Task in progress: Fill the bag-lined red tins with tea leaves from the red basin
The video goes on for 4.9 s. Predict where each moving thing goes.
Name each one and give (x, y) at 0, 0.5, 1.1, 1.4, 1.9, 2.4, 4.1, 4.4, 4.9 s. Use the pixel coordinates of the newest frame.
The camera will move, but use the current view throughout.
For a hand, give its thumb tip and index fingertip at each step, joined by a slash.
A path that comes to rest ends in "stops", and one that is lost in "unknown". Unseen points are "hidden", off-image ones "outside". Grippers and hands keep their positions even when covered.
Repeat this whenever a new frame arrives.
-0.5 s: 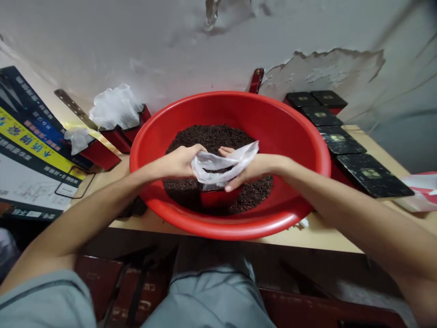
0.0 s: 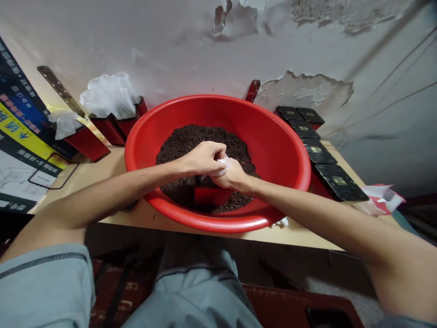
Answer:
red rectangular tin: (212, 195) (223, 171) (227, 168) (234, 161) (227, 148) (223, 181) (216, 186) (216, 186) (221, 182)
clear plastic liner bag: (222, 167) (220, 158) (219, 148) (229, 140) (226, 135) (219, 164) (215, 171) (218, 171) (221, 169)
black tin lid: (110, 197) (110, 197) (110, 197) (110, 197) (110, 197) (110, 197) (110, 197) (119, 193) (115, 190)
left hand: (218, 166)/(217, 164) (231, 170)/(216, 141) (210, 167)/(218, 160) (214, 152)/(213, 154) (232, 163)/(216, 131) (203, 171)/(219, 159) (110, 187)/(97, 183) (129, 193)/(114, 185) (122, 191)/(112, 183)

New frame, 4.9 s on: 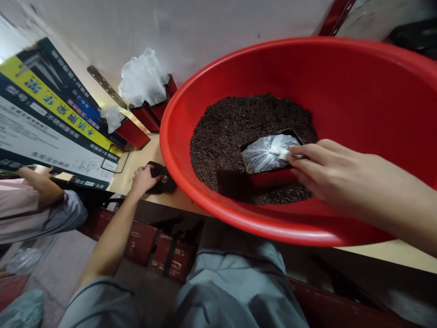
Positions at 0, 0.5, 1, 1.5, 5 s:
red rectangular tin: (272, 170) (275, 166) (296, 165) (310, 159) hidden
black tin lid: (156, 174) (145, 157) (300, 144) (311, 145) hidden
left hand: (161, 175)/(152, 167) (150, 156)/(145, 156) (280, 168)/(297, 124) (301, 170)/(309, 125) (122, 77)/(118, 66)
right hand: (300, 169)/(292, 170) (298, 175)/(289, 169) (320, 172)/(299, 168) outside (134, 112)/(133, 99)

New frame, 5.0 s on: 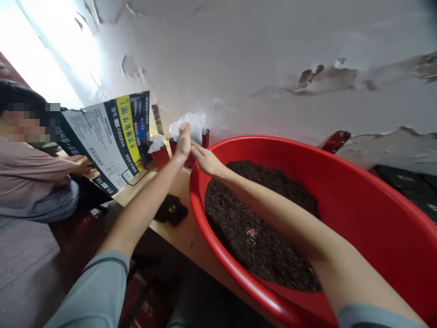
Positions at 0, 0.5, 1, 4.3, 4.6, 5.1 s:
red rectangular tin: (161, 158) (162, 156) (283, 143) (355, 173) stops
clear plastic liner bag: (156, 143) (155, 142) (262, 122) hidden (326, 134) (320, 133)
heap of dark tea leaves: (259, 223) (259, 223) (259, 223) (250, 197) (252, 199) (249, 195)
left hand: (190, 127)/(188, 119) (158, 149)/(154, 150) (268, 154)/(260, 146) (310, 214)/(313, 211) (314, 224)/(323, 220) (310, 270)/(329, 266)
right hand: (189, 152)/(188, 141) (187, 171)/(186, 164) (349, 148)/(340, 147) (360, 162)/(367, 155) (354, 164)/(369, 153) (345, 163)/(361, 150)

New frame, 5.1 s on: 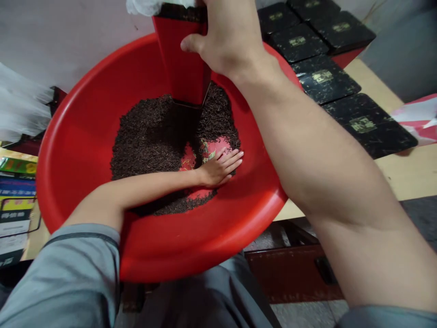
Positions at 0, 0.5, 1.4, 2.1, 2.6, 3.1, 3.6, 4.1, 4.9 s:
red rectangular tin: (184, 56) (183, 65) (180, 70) (127, 117) (111, 240) (95, 278) stops
clear plastic liner bag: (150, 6) (166, 6) outside (105, 62) (103, 208) (80, 242) (80, 242) (80, 242) (124, 208)
large red plastic basin: (166, 157) (166, 157) (166, 157) (166, 157) (166, 157) (161, 161) (158, 168) (165, 160) (143, 171)
heap of dark tea leaves: (158, 150) (158, 159) (158, 157) (159, 160) (145, 172) (154, 162) (159, 150) (162, 137) (162, 137)
left hand: (229, 176)/(240, 162) (196, 143)/(207, 142) (181, 161)/(190, 151) (130, 138)/(138, 132) (143, 129)/(143, 116) (73, 202)/(73, 191) (46, 170)/(36, 159) (56, 153)/(53, 153) (116, 192)/(133, 185)
right hand: (184, 47)/(192, 7) (191, 62)/(197, 20) (190, 64)/(197, 29) (170, 87)/(178, 81) (189, 184)/(202, 185) (268, 105)/(282, 73) (259, 151)/(275, 144) (177, 169)/(192, 157) (190, 177)/(197, 179)

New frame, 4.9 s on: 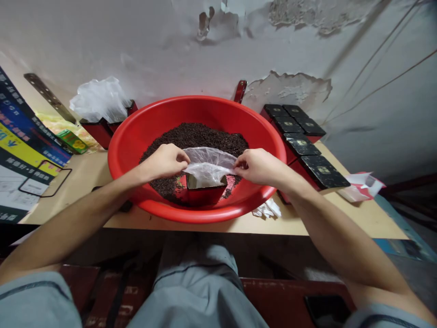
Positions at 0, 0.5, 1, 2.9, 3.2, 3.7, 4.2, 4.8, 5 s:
red rectangular tin: (206, 190) (204, 187) (205, 185) (199, 167) stops
clear plastic liner bag: (209, 165) (205, 175) (205, 175) (198, 158) stops
left hand: (184, 165)/(191, 166) (183, 185)/(191, 168) (186, 188)/(197, 164) (171, 156)/(178, 152) (167, 146)/(169, 139) (170, 150)/(175, 145) (169, 149)/(174, 144) (188, 134)/(187, 136) (191, 143)/(189, 145)
right hand: (233, 169)/(233, 173) (229, 180)/(219, 169) (229, 182)/(216, 163) (217, 158)/(217, 150) (224, 165)/(217, 140) (222, 159)/(217, 144) (223, 158)/(217, 146) (216, 153)/(212, 140) (215, 150)/(210, 137)

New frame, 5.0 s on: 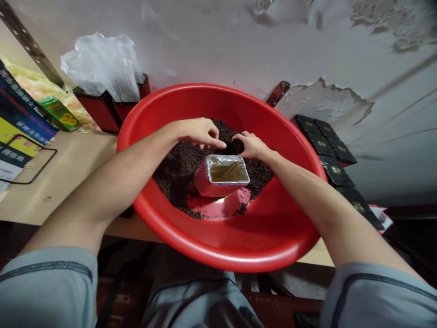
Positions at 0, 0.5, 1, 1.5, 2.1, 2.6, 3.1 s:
red rectangular tin: (222, 177) (222, 177) (236, 192) (251, 194) (208, 162) (219, 151) (218, 150)
clear plastic liner bag: (227, 169) (227, 171) (246, 187) (259, 191) (227, 158) (232, 140) (232, 139)
left hand: (225, 151)/(216, 150) (218, 164)/(216, 162) (235, 187)/(238, 174) (244, 224)/(246, 161) (215, 175)/(229, 135) (231, 159)/(224, 117) (229, 157)/(223, 116)
right hand: (236, 157)/(232, 140) (233, 159)/(229, 143) (239, 158)/(229, 142) (243, 155)/(238, 136) (242, 152)/(235, 133) (246, 119)/(249, 111) (250, 113)/(237, 117)

